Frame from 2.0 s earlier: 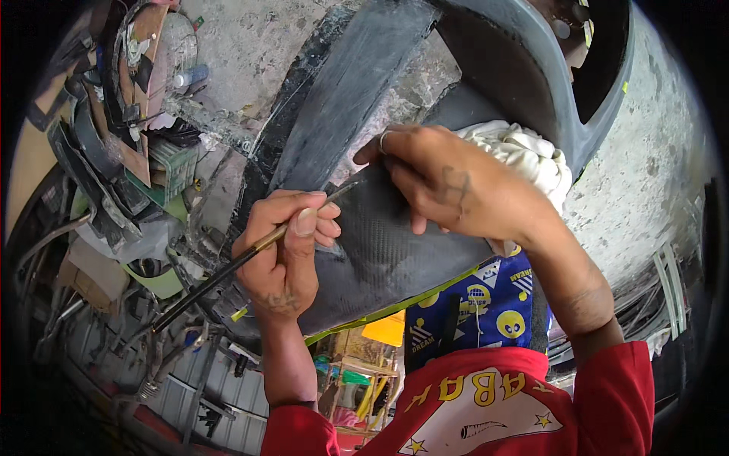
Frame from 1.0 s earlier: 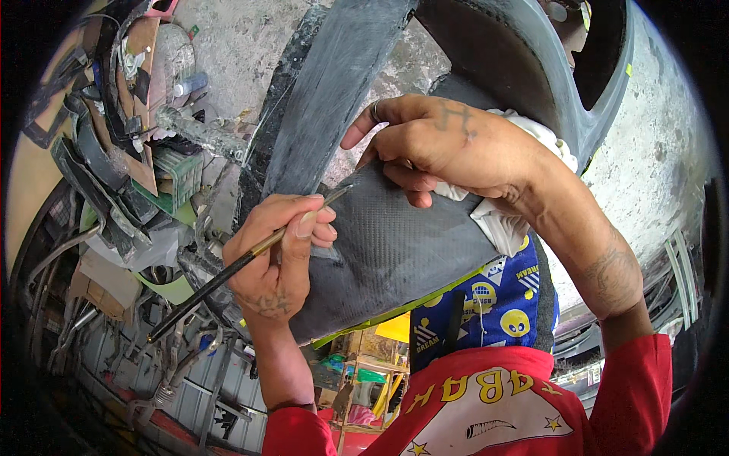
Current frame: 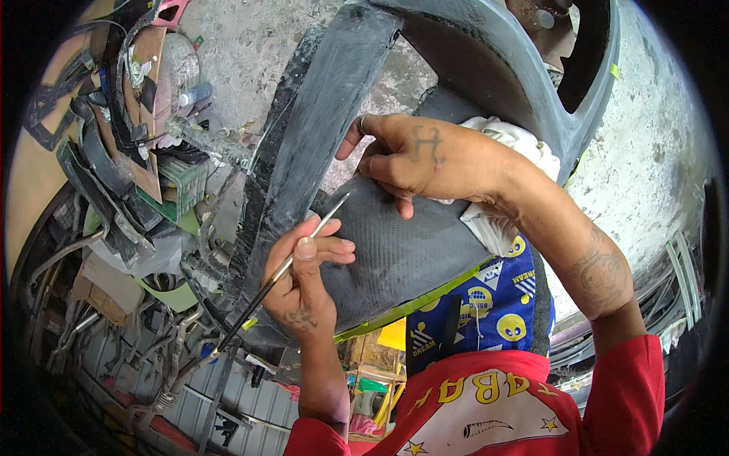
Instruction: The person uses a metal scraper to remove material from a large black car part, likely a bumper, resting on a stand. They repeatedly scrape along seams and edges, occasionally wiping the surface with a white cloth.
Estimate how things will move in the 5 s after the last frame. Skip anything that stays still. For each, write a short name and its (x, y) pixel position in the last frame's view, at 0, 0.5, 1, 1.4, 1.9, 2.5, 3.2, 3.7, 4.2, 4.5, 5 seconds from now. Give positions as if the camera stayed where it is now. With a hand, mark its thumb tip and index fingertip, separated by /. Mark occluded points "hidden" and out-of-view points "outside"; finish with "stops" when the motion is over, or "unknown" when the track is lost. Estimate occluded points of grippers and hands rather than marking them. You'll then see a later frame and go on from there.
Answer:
thin metal scraper with black handle: (280, 271) (282, 266) (276, 261) (276, 260) (277, 260) (284, 266) (283, 271) (296, 275) (294, 273) (291, 275) (288, 277)
left hand: (301, 240)/(310, 216) (300, 234)/(311, 213) (295, 231)/(310, 210) (297, 228)/(310, 210) (297, 227)/(309, 208) (303, 232)/(315, 210) (313, 227)/(319, 207) (323, 235)/(327, 214) (314, 237)/(324, 215) (313, 235)/(324, 213) (323, 226)/(327, 211)
right hand: (379, 172)/(350, 162) (378, 164)/(351, 159) (371, 164)/(349, 156) (368, 163)/(349, 155) (376, 165)/(349, 159) (380, 162)/(353, 156) (376, 159)/(353, 159) (376, 162)/(351, 163) (376, 161)/(353, 160) (372, 162)/(352, 158) (367, 162)/(348, 158)

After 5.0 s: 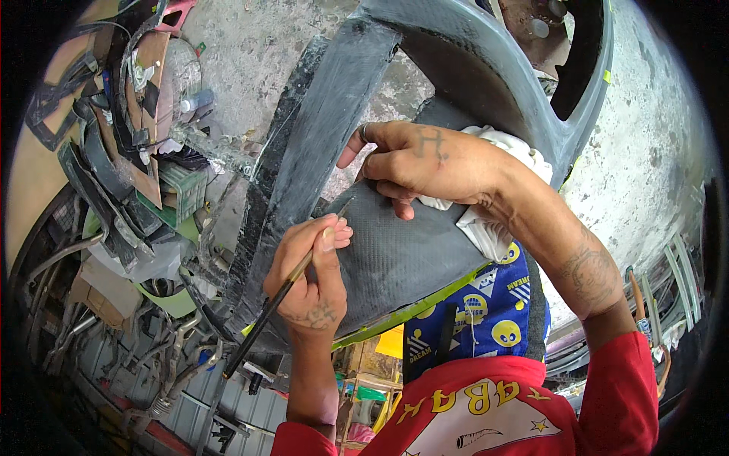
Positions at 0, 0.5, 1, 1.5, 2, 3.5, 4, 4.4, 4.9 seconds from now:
thin metal scraper with black handle: (289, 282) (305, 286) (303, 281) (299, 282) (297, 286) (325, 316) (361, 320) (386, 319) (368, 280)
left hand: (323, 233)/(327, 218) (328, 241)/(331, 221) (322, 247)/(327, 223) (323, 239)/(329, 219) (316, 249)/(322, 225) (272, 361)/(291, 336) (331, 363)/(336, 340) (360, 399)/(372, 329) (367, 304)/(359, 273)
right hand: (366, 171)/(348, 167) (371, 173)/(350, 170) (375, 171)/(353, 166) (364, 175)/(350, 171) (366, 171)/(352, 168) (398, 239)/(399, 240) (405, 277)/(385, 207) (406, 227)/(402, 234) (368, 223)/(370, 218)

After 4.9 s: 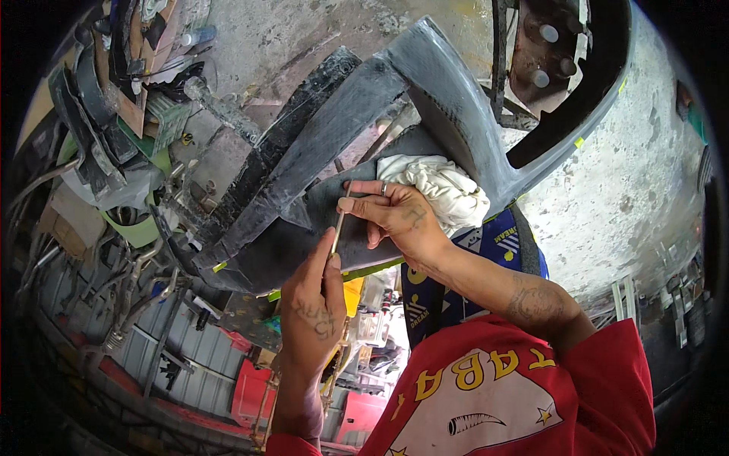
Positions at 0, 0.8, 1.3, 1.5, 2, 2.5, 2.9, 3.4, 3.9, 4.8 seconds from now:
thin metal scraper with black handle: (335, 245) (341, 225) (341, 217) (345, 213) (343, 211) (343, 209) (341, 209) (344, 209) (341, 231) (324, 202)
left hand: (332, 264)/(330, 239) (344, 254)/(338, 225) (342, 250)/(340, 221) (348, 244)/(346, 216) (340, 240)/(337, 215) (337, 236)/(335, 211) (337, 242)/(338, 215) (336, 241)/(337, 215) (337, 250)/(336, 223) (303, 229)/(311, 210)
right hand: (344, 203)/(345, 195) (349, 201)/(342, 196) (350, 197)/(342, 191) (351, 193)/(343, 189) (348, 195)/(341, 190) (347, 194)/(342, 188) (347, 193)/(341, 189) (349, 194)/(343, 194) (351, 196)/(346, 194) (358, 209)/(364, 185)

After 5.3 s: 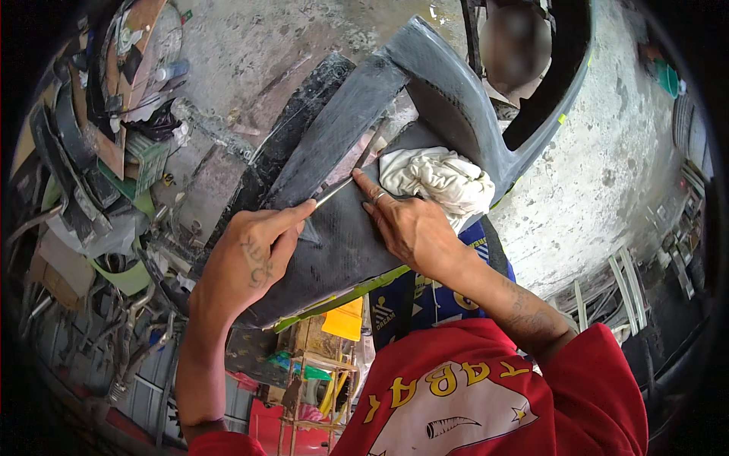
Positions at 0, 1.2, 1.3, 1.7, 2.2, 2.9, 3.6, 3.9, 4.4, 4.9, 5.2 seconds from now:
thin metal scraper with black handle: (321, 201) (321, 199) (322, 199) (322, 207) (319, 207) (316, 215) (321, 206) (322, 202) (326, 187) (333, 180) (328, 179)
left hand: (298, 227)/(310, 203) (293, 229)/(307, 204) (295, 232)/(311, 203) (297, 240)/(312, 210) (292, 233)/(306, 209) (295, 242)/(307, 216) (296, 242)/(311, 212) (291, 231)/(310, 205) (281, 217)/(309, 186) (291, 195)/(313, 183) (284, 198)/(305, 183)
right hand: (374, 211)/(360, 169) (379, 222)/(379, 173) (381, 221)/(374, 169) (384, 217)/(366, 168) (381, 214)/(379, 168) (369, 228)/(366, 198) (359, 221)/(332, 201) (360, 217)/(333, 199) (359, 216)/(331, 195) stops

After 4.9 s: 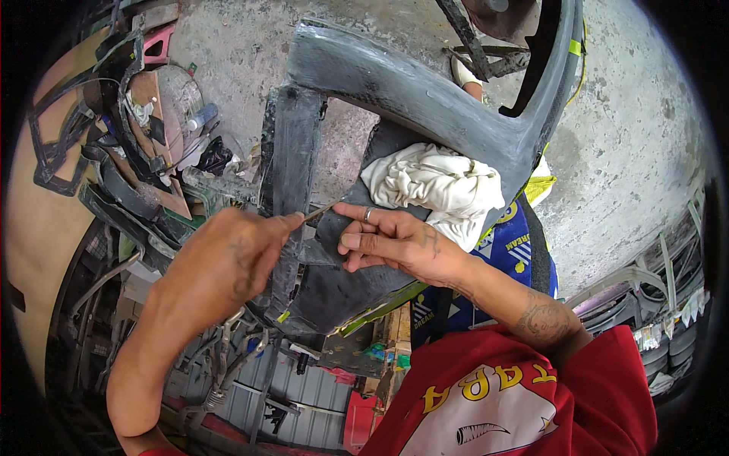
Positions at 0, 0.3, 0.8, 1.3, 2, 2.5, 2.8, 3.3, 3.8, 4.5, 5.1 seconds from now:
thin metal scraper with black handle: (311, 215) (309, 214) (311, 213) (309, 216) (310, 217) (308, 218) (308, 221) (312, 231) (311, 230) (305, 234) (309, 229)
left hand: (272, 243)/(293, 224) (270, 245)/(289, 224) (271, 244)/(293, 221) (267, 247)/(293, 222) (275, 245)/(301, 218) (275, 250)/(295, 220) (281, 255)/(301, 220) (291, 265)/(304, 231) (291, 265)/(303, 233) (286, 258)/(301, 233) (286, 268)/(302, 233)

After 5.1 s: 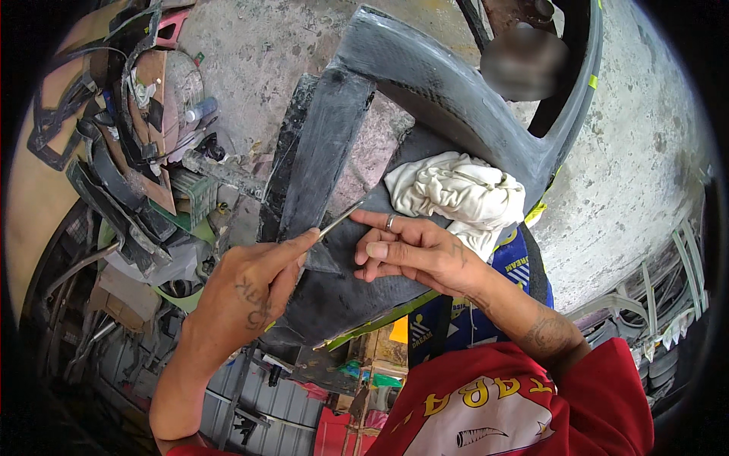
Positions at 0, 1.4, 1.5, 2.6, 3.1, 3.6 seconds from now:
thin metal scraper with black handle: (323, 230) (326, 231) (328, 234) (336, 302) (379, 280) (367, 263)
crumpled white cloth: (459, 193) (459, 193) (459, 193) (442, 172) (462, 177) (462, 177)
left hand: (292, 270)/(317, 233) (302, 264)/(317, 232) (307, 263)/(318, 233) (330, 326)/(325, 304) (380, 300)/(369, 268) (369, 303)/(359, 268)
right hand: (379, 249)/(354, 223) (380, 242)/(357, 218) (382, 242)/(357, 218) (452, 217)/(425, 203) (397, 257)/(395, 227) (401, 238)/(379, 224)

